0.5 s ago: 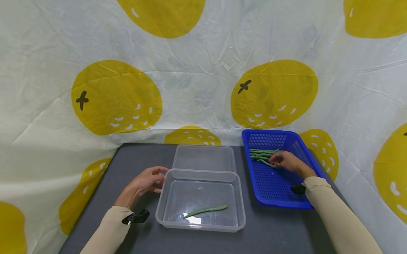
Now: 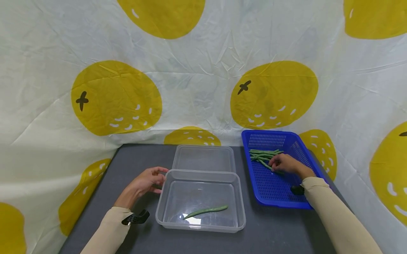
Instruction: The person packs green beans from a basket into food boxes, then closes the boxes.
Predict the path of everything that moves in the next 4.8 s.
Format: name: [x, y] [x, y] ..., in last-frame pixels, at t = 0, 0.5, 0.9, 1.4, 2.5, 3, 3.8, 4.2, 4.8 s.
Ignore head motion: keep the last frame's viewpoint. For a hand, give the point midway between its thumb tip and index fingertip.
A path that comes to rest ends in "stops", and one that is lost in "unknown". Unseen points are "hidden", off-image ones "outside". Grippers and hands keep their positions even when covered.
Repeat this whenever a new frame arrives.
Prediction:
green bean: [263, 163] [264, 162] [266, 156] [263, 155] [244, 157] [238, 162] [225, 172] [217, 176] [213, 189]
right hand: [276, 169] [278, 167] [280, 164] [274, 161] [257, 163] [251, 168] [239, 176] [233, 181] [226, 185]

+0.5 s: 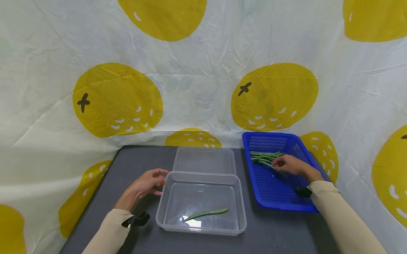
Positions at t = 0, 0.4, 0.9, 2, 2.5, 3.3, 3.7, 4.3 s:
green bean: [265, 164] [267, 158] [264, 157] [245, 159] [238, 164] [226, 173] [217, 178] [214, 191]
right hand: [278, 168] [281, 166] [274, 163] [258, 165] [251, 170] [240, 178] [234, 182] [226, 187]

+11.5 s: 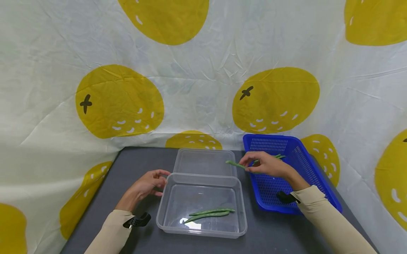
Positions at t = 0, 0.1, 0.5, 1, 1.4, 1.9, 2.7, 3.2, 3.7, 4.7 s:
green bean: [241, 166] [239, 167] [234, 171] [227, 179] [221, 183] [211, 202] stops
right hand: [248, 168] [246, 170] [242, 173] [235, 182] [230, 186] [229, 183] [246, 168] [256, 159] [262, 158] [272, 161]

